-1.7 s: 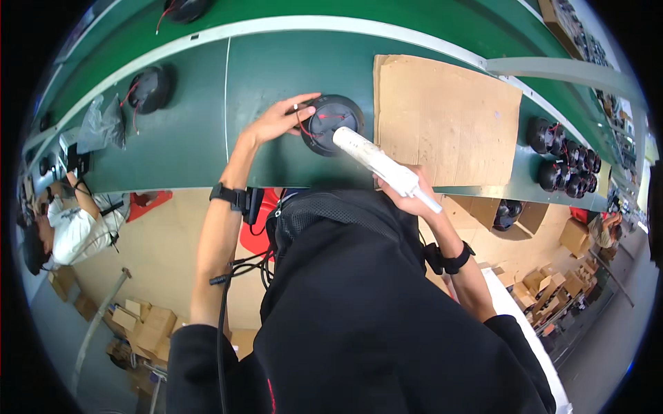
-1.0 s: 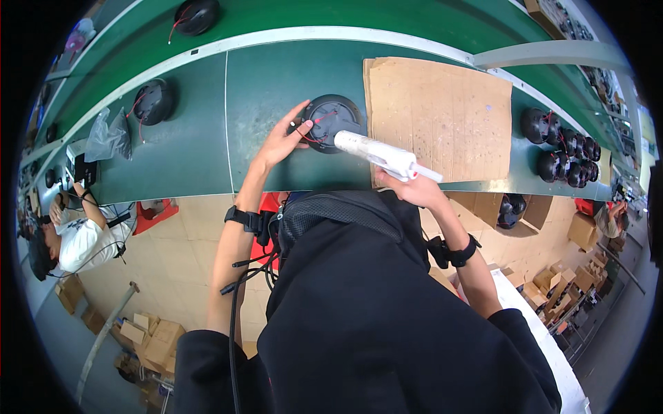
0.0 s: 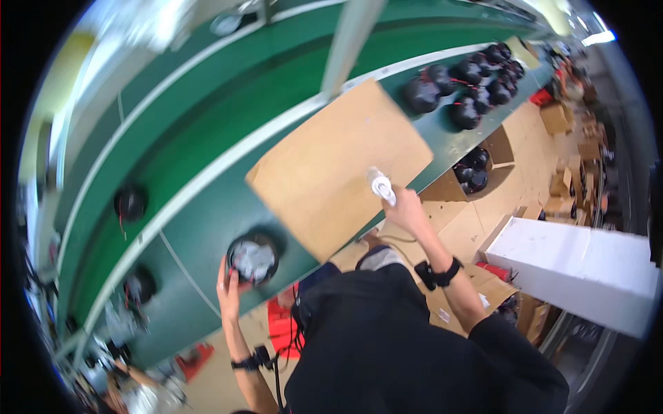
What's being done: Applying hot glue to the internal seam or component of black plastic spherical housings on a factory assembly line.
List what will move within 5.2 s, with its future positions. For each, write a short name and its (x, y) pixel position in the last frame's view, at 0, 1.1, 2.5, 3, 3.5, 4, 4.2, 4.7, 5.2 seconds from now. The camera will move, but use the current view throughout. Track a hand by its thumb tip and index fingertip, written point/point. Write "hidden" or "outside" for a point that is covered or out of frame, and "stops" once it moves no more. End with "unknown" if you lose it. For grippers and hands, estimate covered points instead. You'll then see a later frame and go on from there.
white hot glue gun: (382, 187) (462, 186) (330, 211) (309, 233) stops
black round housing with red wires: (253, 259) (447, 125) stops
black round housing with red wires: (131, 203) (131, 203) (273, 223) stops
left hand: (235, 270)/(224, 254) (274, 195)/(274, 192) (256, 233)/(248, 230) (256, 199)/(256, 196) (260, 203)/(261, 200) (260, 203)/(261, 200) (260, 203)/(261, 200) (256, 209)/(257, 206) (254, 227)/(253, 223)
right hand: (386, 200)/(390, 195) (459, 201)/(455, 197) (335, 222)/(333, 217) (319, 244)/(314, 228) (319, 245)/(316, 231) stops

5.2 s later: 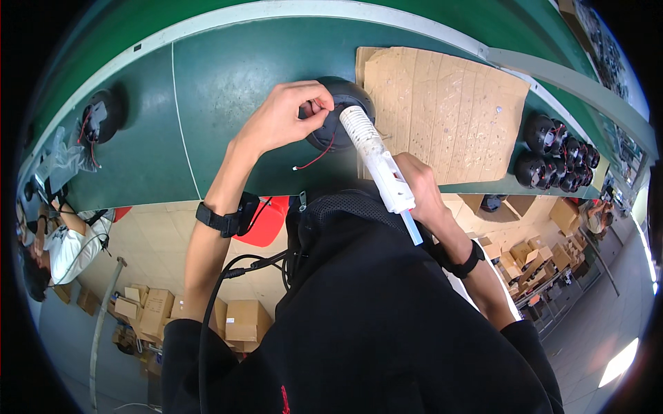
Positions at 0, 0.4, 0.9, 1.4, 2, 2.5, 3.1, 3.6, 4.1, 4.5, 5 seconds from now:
white hot glue gun: (379, 164) (381, 165) (383, 167) (408, 158) (404, 153) (398, 153) (399, 151) (397, 154) (398, 153) (412, 167) (479, 197)
black round housing with red wires: (337, 114) (337, 114) (338, 113) (332, 118) (332, 116) (330, 116) (327, 116) (322, 117) (321, 116) (321, 114) (361, 117)
left hand: (323, 113)/(327, 108) (326, 106)/(332, 96) (318, 110)/(321, 96) (306, 123)/(306, 108) (319, 167)/(324, 155) (318, 164)/(324, 152) (315, 160)/(320, 151) (316, 123)/(318, 113) (313, 119)/(316, 109) (308, 113)/(297, 93) (330, 101)/(333, 72)
right hand: (383, 185)/(393, 171) (384, 188)/(393, 172) (386, 189)/(394, 173) (401, 177)/(408, 173) (394, 178)/(394, 172) (389, 177)/(391, 173) (390, 176)/(391, 167) (387, 178)/(390, 169) (390, 179)/(391, 174) (403, 188)/(405, 179) (465, 201)/(466, 195)

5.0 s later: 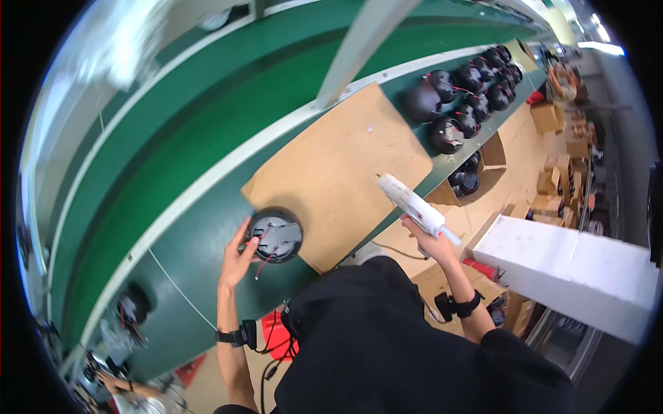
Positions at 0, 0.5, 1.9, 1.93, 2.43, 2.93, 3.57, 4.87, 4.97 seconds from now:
white hot glue gun: (414, 207) (453, 225) (354, 265) (354, 265) (348, 269) (341, 273) stops
black round housing with red wires: (275, 235) (386, 117) (402, 116) stops
black round housing with red wires: (133, 306) (133, 306) (133, 306) (133, 306) (296, 244) stops
left hand: (259, 235)/(251, 214) (376, 117)/(359, 104) (262, 252)/(234, 230) (262, 248)/(239, 225) (292, 229)/(291, 226) (298, 226)/(293, 224) (295, 227)/(291, 225) (282, 244)/(284, 237) (285, 239)/(285, 232)
right hand: (404, 221)/(404, 215) (443, 235)/(438, 230) (354, 277)/(355, 269) (353, 277)/(355, 269) (358, 288)/(356, 273) (349, 289)/(352, 276) stops

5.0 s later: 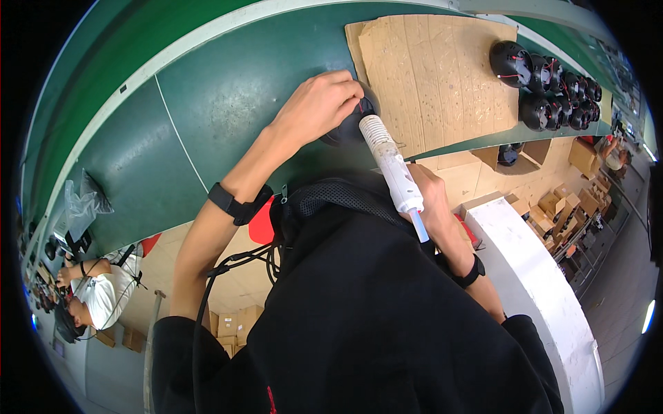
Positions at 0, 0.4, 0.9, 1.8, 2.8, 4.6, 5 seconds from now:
white hot glue gun: (395, 169) (393, 170) (398, 172) (409, 164) (365, 176) (369, 170) (371, 173)
left hand: (353, 103)/(355, 95) (322, 117)/(315, 105) (319, 132)/(316, 111) (320, 123)/(315, 104) (319, 102)/(314, 95) (311, 139)/(315, 130) (313, 136)/(317, 128)
right hand: (395, 195)/(404, 178) (394, 194)/(402, 178) (400, 188)/(403, 177) (405, 169)/(403, 162) (379, 187)/(382, 167) (384, 184)/(388, 167) (386, 185)/(389, 165)

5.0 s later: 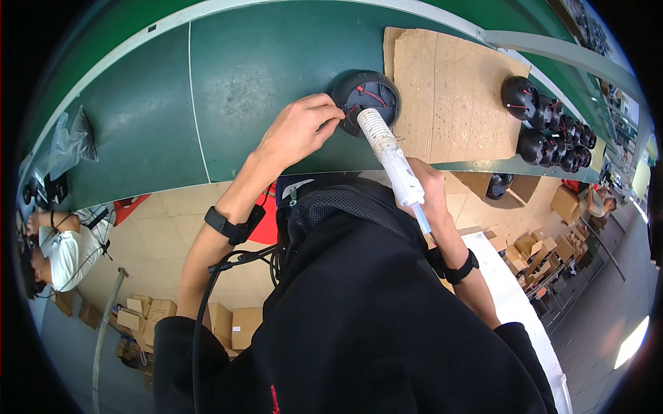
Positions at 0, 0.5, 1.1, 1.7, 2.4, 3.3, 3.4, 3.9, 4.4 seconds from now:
white hot glue gun: (394, 161) (391, 158) (392, 161) (391, 163) (470, 156) (413, 87) stops
black round housing with red wires: (365, 103) (366, 104) (367, 104) (365, 104) (366, 105) (422, 161) (470, 163) (520, 136) (520, 136)
left hand: (334, 121)/(340, 115) (341, 108)/(345, 101) (344, 89)/(343, 78) (344, 92)/(342, 76) (350, 96)/(351, 71) (358, 118)/(362, 83) (431, 121)/(430, 94) (458, 120)/(449, 114) (417, 181)/(412, 178)
right hand: (394, 186)/(400, 167) (392, 184)/(400, 167) (392, 184)/(396, 163) (394, 188)/(396, 161) (447, 158)/(446, 150) (425, 194)/(426, 186) (427, 228)/(427, 223) (417, 251)/(411, 249) (502, 232)/(499, 231)

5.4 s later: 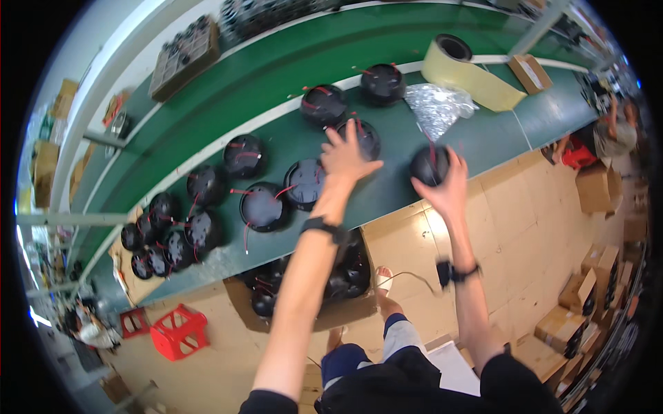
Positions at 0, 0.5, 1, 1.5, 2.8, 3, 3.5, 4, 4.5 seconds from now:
black round housing with red wires: (356, 142) (308, 313) (324, 290) hidden hidden hidden hidden hidden hidden
black round housing with red wires: (431, 166) (339, 297) hidden hidden hidden hidden hidden hidden hidden
black round housing with red wires: (245, 155) (245, 155) (245, 155) (245, 155) (245, 155) (250, 146) (275, 315) (225, 295) hidden
black round housing with red wires: (308, 184) (308, 184) (308, 184) (308, 184) (308, 184) (303, 183) (332, 283) hidden hidden
left hand: (373, 166)/(345, 120) (329, 327)/(288, 295) (321, 296)/(316, 278) (366, 119)/(340, 81) (268, 170)/(235, 134) (276, 158)/(245, 129) (292, 313)/(260, 307) (229, 289)/(218, 284) (240, 181)/(209, 151)
right hand: (417, 186)/(449, 152) (350, 313)/(342, 277) (390, 208)/(399, 195) (379, 87)/(393, 54) (323, 211)/(313, 159) (316, 211)/(306, 160) (347, 297)/(335, 259) (272, 273)/(264, 262) (281, 234)/(260, 184)

